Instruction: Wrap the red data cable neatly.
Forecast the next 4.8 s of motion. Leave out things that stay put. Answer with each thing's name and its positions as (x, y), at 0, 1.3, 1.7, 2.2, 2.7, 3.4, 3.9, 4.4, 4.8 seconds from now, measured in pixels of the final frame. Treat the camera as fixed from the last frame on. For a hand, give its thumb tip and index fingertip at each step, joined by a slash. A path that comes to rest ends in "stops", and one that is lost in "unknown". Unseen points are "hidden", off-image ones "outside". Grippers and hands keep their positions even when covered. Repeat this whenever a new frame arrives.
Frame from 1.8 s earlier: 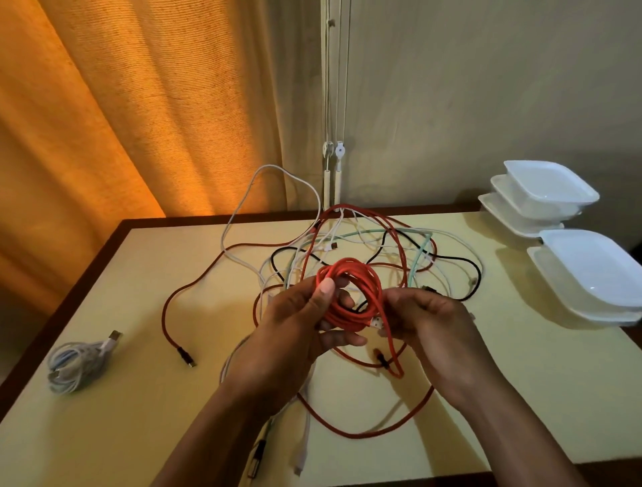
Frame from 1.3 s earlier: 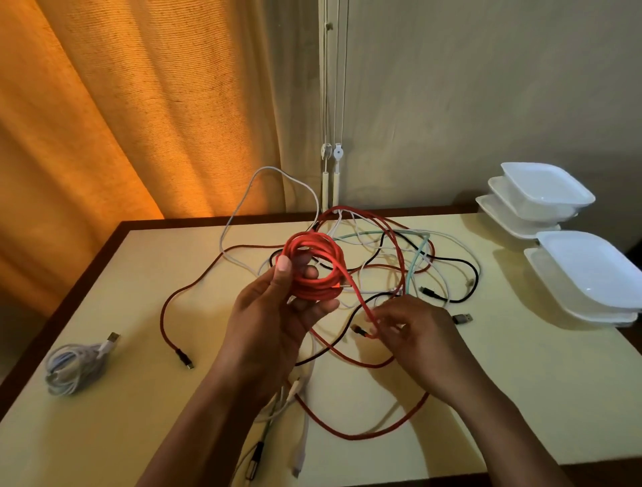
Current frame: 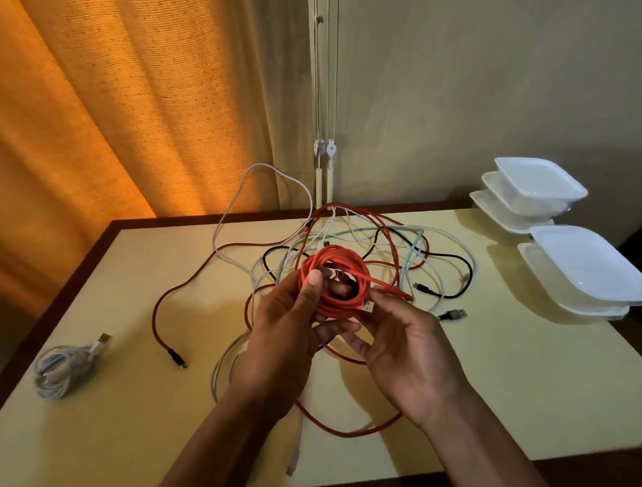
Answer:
coiled red data cable: (336, 281) (332, 278) (313, 272) (326, 275) (313, 272) (318, 275) (280, 263) (199, 312) (142, 368)
left hand: (316, 274)/(336, 267) (311, 275)/(335, 274) (293, 268)/(314, 265) (316, 281)/(330, 274) (295, 274)/(316, 277) (306, 279)/(318, 267) (255, 266)/(278, 269) (161, 334)/(178, 319) (102, 391)/(110, 386)
right hand: (372, 294)/(355, 284) (347, 303)/(347, 280) (422, 280)/(410, 273) (324, 320)/(336, 282) (350, 310)/(346, 292) (327, 325)/(331, 305) (339, 325)/(324, 320) (221, 325)/(228, 290) (136, 384)/(132, 361)

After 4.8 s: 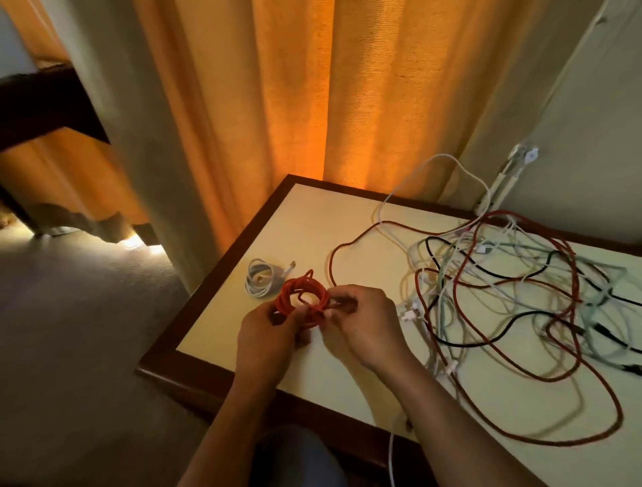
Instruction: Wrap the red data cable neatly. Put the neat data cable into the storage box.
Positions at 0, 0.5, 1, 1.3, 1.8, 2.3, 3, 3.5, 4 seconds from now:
clear plastic storage box: hidden hidden hidden hidden hidden outside outside (622, 326) (550, 297)
white storage box lid: hidden hidden hidden hidden hidden outside outside (541, 286) (487, 278)
left hand: (302, 304)/(301, 303) (295, 301)/(279, 299) (296, 292)/(289, 271) (401, 287)/(413, 269) (559, 311)/(567, 306) (552, 330)/(558, 313) (583, 308)/(546, 293) (530, 268)/(499, 260) (492, 313)/(462, 254)
right hand: (329, 309)/(326, 290) (323, 312)/(321, 282) (375, 308)/(375, 273) (490, 312)/(490, 287) outside outside outside (553, 321)/(541, 294) (505, 308)/(484, 270)

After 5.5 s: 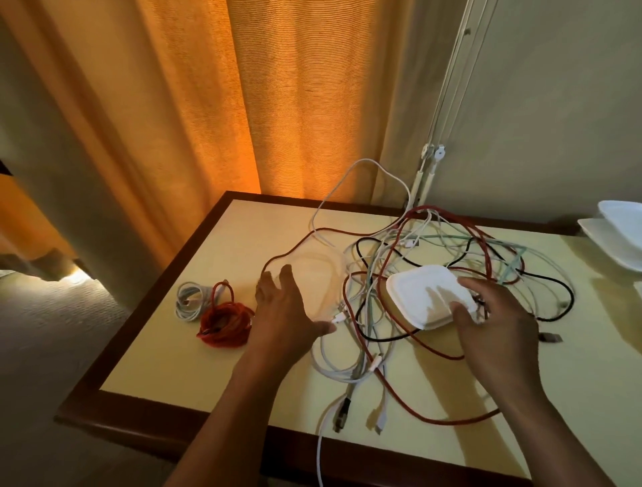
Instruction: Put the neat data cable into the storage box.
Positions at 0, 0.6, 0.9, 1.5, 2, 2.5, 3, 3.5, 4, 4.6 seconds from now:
coiled red data cable: (226, 323) (226, 323) (226, 323) (230, 323) (230, 295) (308, 270) (305, 288) (306, 292) (295, 305) (294, 307)
clear plastic storage box: (309, 285) (287, 306) stops
left hand: (334, 325)/(287, 263) (221, 263)/(221, 242) (220, 293)/(209, 290) (219, 315)/(205, 328) (208, 294)/(200, 312) (295, 266)/(290, 272) (299, 269)/(278, 245) (296, 283)/(287, 262) (280, 290)/(279, 282) (280, 297)/(274, 274)
right hand: (455, 308)/(459, 283) (298, 293)/(297, 263) (294, 311)/(288, 311) (230, 325)/(219, 309) (243, 322)/(231, 301) (316, 287)/(311, 268) (311, 292)/(312, 281) (314, 286)/(312, 272) (304, 298)/(304, 296) (307, 291)/(303, 289)

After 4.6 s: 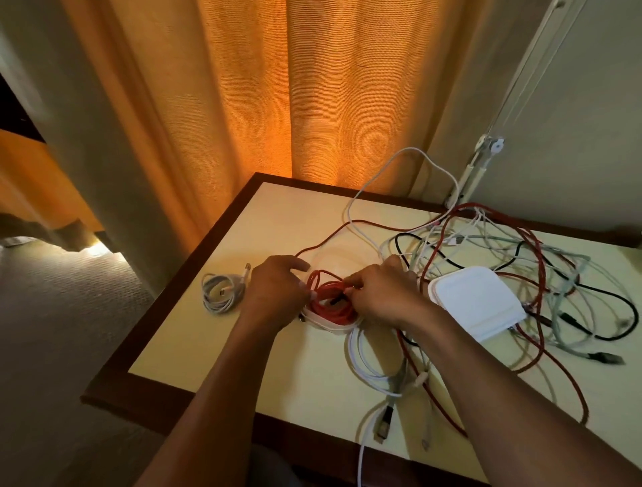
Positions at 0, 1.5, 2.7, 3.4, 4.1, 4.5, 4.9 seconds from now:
coiled white data cable: (223, 291) (293, 242) (344, 279) (374, 291) stops
clear plastic storage box: (332, 308) (332, 308) (332, 308) (345, 303) (351, 307) (347, 314) (347, 314)
white storage box lid: (476, 302) (476, 302) (476, 302) (497, 295) (471, 263) (495, 255) (451, 266)
left hand: (317, 290)/(310, 265) (292, 238)/(283, 234) (341, 275)/(326, 267) (329, 284)/(310, 278) (328, 287)/(302, 281) (428, 267)/(425, 240) (400, 250)/(402, 240)
right hand: (347, 287)/(341, 283) (325, 237)/(331, 222) (350, 280)/(348, 273) (429, 329)/(428, 284) (488, 265)/(468, 226) (544, 238)/(538, 214) (541, 240)/(525, 258)

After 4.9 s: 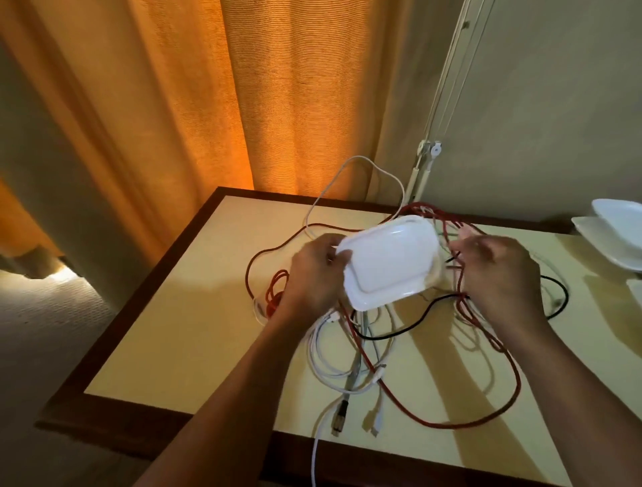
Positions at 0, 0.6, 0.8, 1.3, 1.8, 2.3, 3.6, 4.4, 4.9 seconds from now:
clear plastic storage box: (269, 304) (269, 304) (269, 304) (269, 304) (270, 320) (267, 313) (266, 319) (445, 264) (542, 251)
white storage box lid: (388, 262) (250, 264) (256, 267) (275, 288) (292, 298) (281, 294) (277, 300) (448, 247) (532, 237)
tangled bunch of mixed cables: (426, 299) (426, 299) (426, 299) (426, 299) (426, 299) (426, 299) (426, 299) (426, 299) (448, 277)
left hand: (345, 251)/(347, 242) (212, 276)/(215, 270) (217, 278)/(221, 272) (239, 287)/(238, 284) (267, 301)/(250, 290) (247, 288)/(237, 284) (239, 280)/(235, 296) (372, 219)/(370, 227) (428, 264)/(411, 237)
right hand: (463, 232)/(455, 250) (326, 273)/(313, 251) (330, 282)/(316, 259) (328, 249)/(331, 231) (323, 288)/(326, 268) (308, 291)/(322, 268) (307, 304)/(298, 261) (483, 256)/(478, 259) (531, 266)/(533, 254)

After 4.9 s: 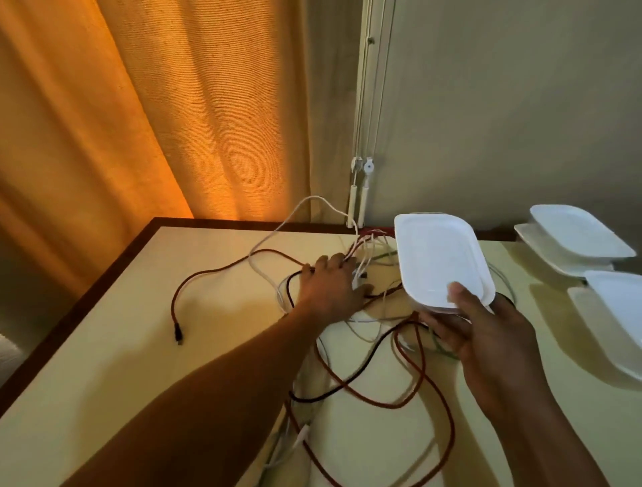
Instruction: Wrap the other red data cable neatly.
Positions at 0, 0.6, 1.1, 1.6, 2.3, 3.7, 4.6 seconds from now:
clear plastic storage box: (441, 281) (438, 279) (435, 275) (418, 275) (317, 245) (308, 255) (308, 255)
white storage box lid: (442, 261) (439, 260) (437, 256) (419, 255) (322, 221) (309, 236) (309, 236)
tangled bunch of mixed cables: (373, 306) (366, 330) stops
long thin white cable: (250, 256) (317, 228) (307, 245) (204, 274) (180, 301) stops
left hand: (370, 286)/(354, 257) (325, 245)/(321, 242) (336, 291)/(297, 253) (211, 301)/(198, 294) (238, 300)/(240, 273) (388, 384)/(397, 370) (360, 374)/(379, 371)
right hand: (456, 288)/(460, 274) (450, 289)/(457, 272) (449, 287)/(456, 267) (439, 282)/(441, 267) (328, 233)/(334, 237) (405, 337)/(407, 328) (390, 329)/(396, 304)

